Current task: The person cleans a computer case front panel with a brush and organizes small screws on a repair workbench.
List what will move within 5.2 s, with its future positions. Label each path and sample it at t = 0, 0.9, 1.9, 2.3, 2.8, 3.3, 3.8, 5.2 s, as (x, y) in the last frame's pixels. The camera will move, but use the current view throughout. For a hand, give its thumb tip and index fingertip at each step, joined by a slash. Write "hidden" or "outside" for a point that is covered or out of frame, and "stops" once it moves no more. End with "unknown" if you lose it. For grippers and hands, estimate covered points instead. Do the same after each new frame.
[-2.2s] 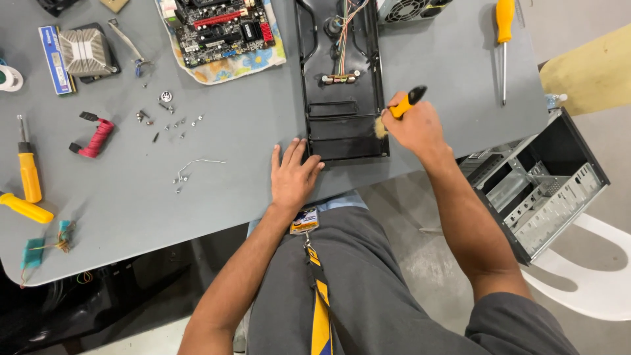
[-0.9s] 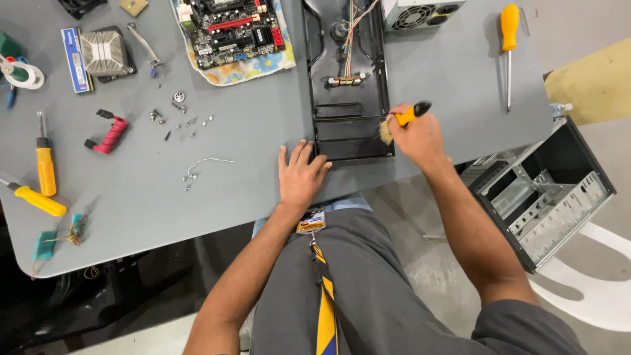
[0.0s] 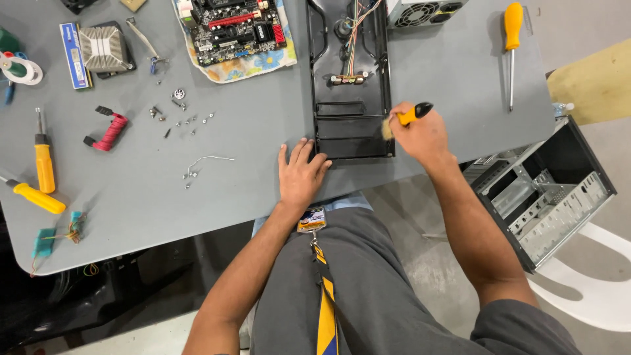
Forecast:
yellow-handled paintbrush: (407, 117) (350, 137) (354, 123) (342, 122) (349, 126) (358, 109) (350, 104) (408, 105)
right hand: (395, 116)/(395, 114) (346, 142)/(356, 138) (341, 126)/(338, 110) (328, 133)/(317, 121) (347, 128)/(337, 126) (361, 118)/(358, 108) (343, 116)/(335, 109) (400, 112)/(389, 112)

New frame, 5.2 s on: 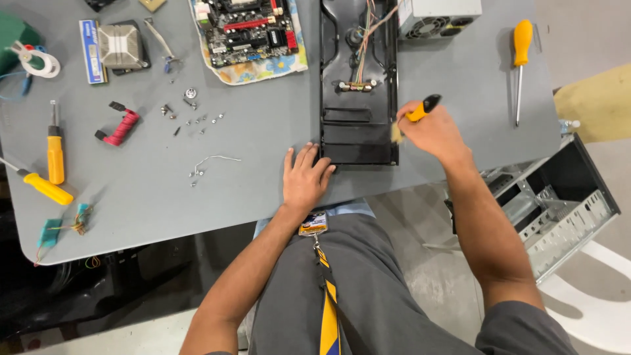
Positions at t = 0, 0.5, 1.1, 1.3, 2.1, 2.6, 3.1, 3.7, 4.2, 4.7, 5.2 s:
yellow-handled paintbrush: (415, 114) (412, 127) (411, 128) (409, 131) (394, 114) (363, 114) (356, 77) (346, 70) (363, 92) (355, 103) (351, 115)
right hand: (407, 121)/(397, 121) (399, 136)/(395, 133) (402, 132)/(398, 128) (401, 133)/(397, 131) (390, 118)/(392, 126) (358, 115)/(351, 105) (337, 74)/(336, 70) (329, 78)/(325, 79) (354, 86)/(362, 96) (339, 113)/(340, 104) (340, 114)/(353, 121)

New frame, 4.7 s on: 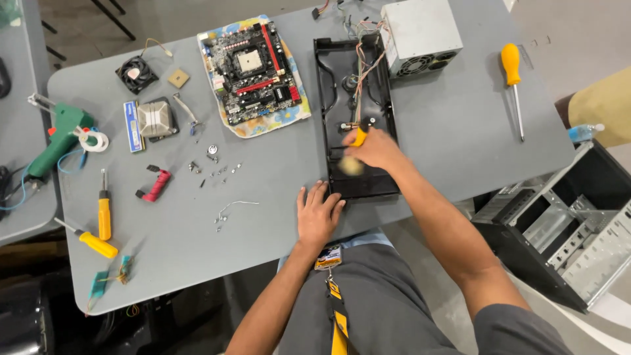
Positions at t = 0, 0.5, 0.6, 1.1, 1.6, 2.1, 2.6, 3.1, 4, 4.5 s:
yellow-handled paintbrush: (359, 141) (356, 152) (349, 157) (368, 148) (353, 160) (358, 159) (348, 195) (393, 158) (341, 143) (337, 145)
black computer case front panel: (356, 115) (356, 115) (356, 115) (356, 115) (356, 115) (356, 115) (356, 115) (353, 134) (351, 142) (352, 143)
left hand: (344, 201)/(338, 196) (345, 200)/(339, 196) (346, 200)/(339, 195) (345, 199)/(339, 195) (346, 200)/(340, 195) (346, 200)/(339, 195) (338, 199)/(336, 187) (342, 219)/(340, 219) (334, 200)/(321, 176) (333, 200)/(322, 177)
right hand: (345, 152)/(345, 143) (345, 153)/(359, 157) (337, 165)/(336, 163) (367, 151)/(362, 148) (339, 169)/(336, 165) (346, 158)/(342, 153) (335, 184)/(332, 175) (376, 148)/(374, 159) (328, 149)/(328, 149) (323, 155)/(326, 157)

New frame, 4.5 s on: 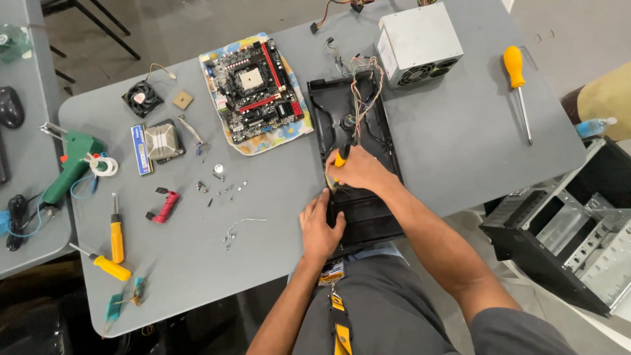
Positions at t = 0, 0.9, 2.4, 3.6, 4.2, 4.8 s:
yellow-handled paintbrush: (339, 161) (333, 151) (323, 137) (332, 140) (340, 168) (343, 159)
right hand: (326, 171)/(329, 173) (325, 151)/(324, 151) (319, 133)/(330, 150) (325, 141)/(324, 144) (330, 179)/(331, 181) (332, 166)/(329, 164)

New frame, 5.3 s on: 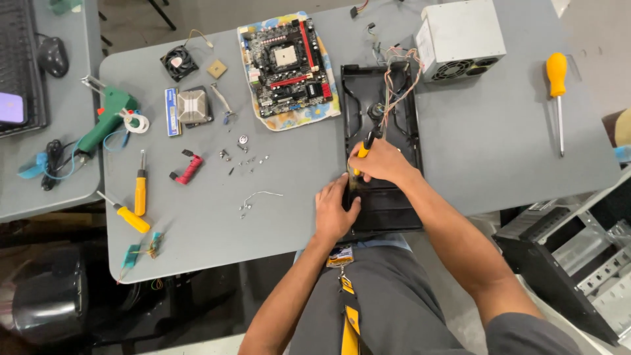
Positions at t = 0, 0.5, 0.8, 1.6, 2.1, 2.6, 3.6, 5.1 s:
yellow-handled paintbrush: (362, 154) (368, 145) (364, 149) (368, 137) (360, 155) (360, 144) (367, 127) (363, 154)
right hand: (348, 164)/(351, 162) (355, 154)/(353, 152) (352, 160)/(348, 159) (357, 144)/(350, 140) (350, 164)/(348, 163) (351, 143)/(345, 140) (352, 123)/(352, 128) (351, 158)/(351, 158)

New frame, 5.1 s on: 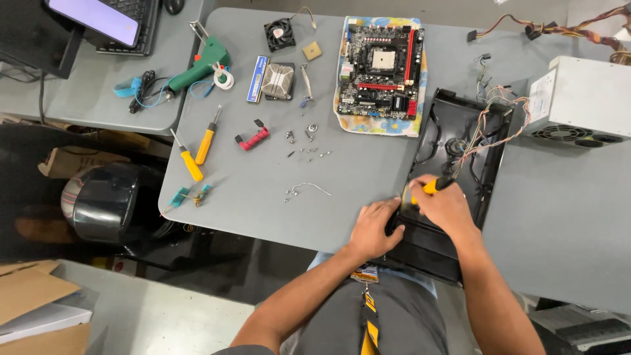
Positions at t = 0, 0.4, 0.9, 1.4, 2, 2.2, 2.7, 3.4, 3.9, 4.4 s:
yellow-handled paintbrush: (427, 189) (434, 179) (429, 208) (426, 202) (437, 195) (429, 208) (417, 222) (429, 183) (445, 170) (431, 216)
right hand: (413, 189)/(412, 188) (422, 175)/(420, 171) (412, 210)/(407, 208) (409, 209)/(404, 204) (424, 191)/(418, 185) (417, 205)/(410, 198) (407, 219)/(399, 211) (417, 181)/(408, 177) (427, 165)/(426, 155) (414, 204)/(411, 197)

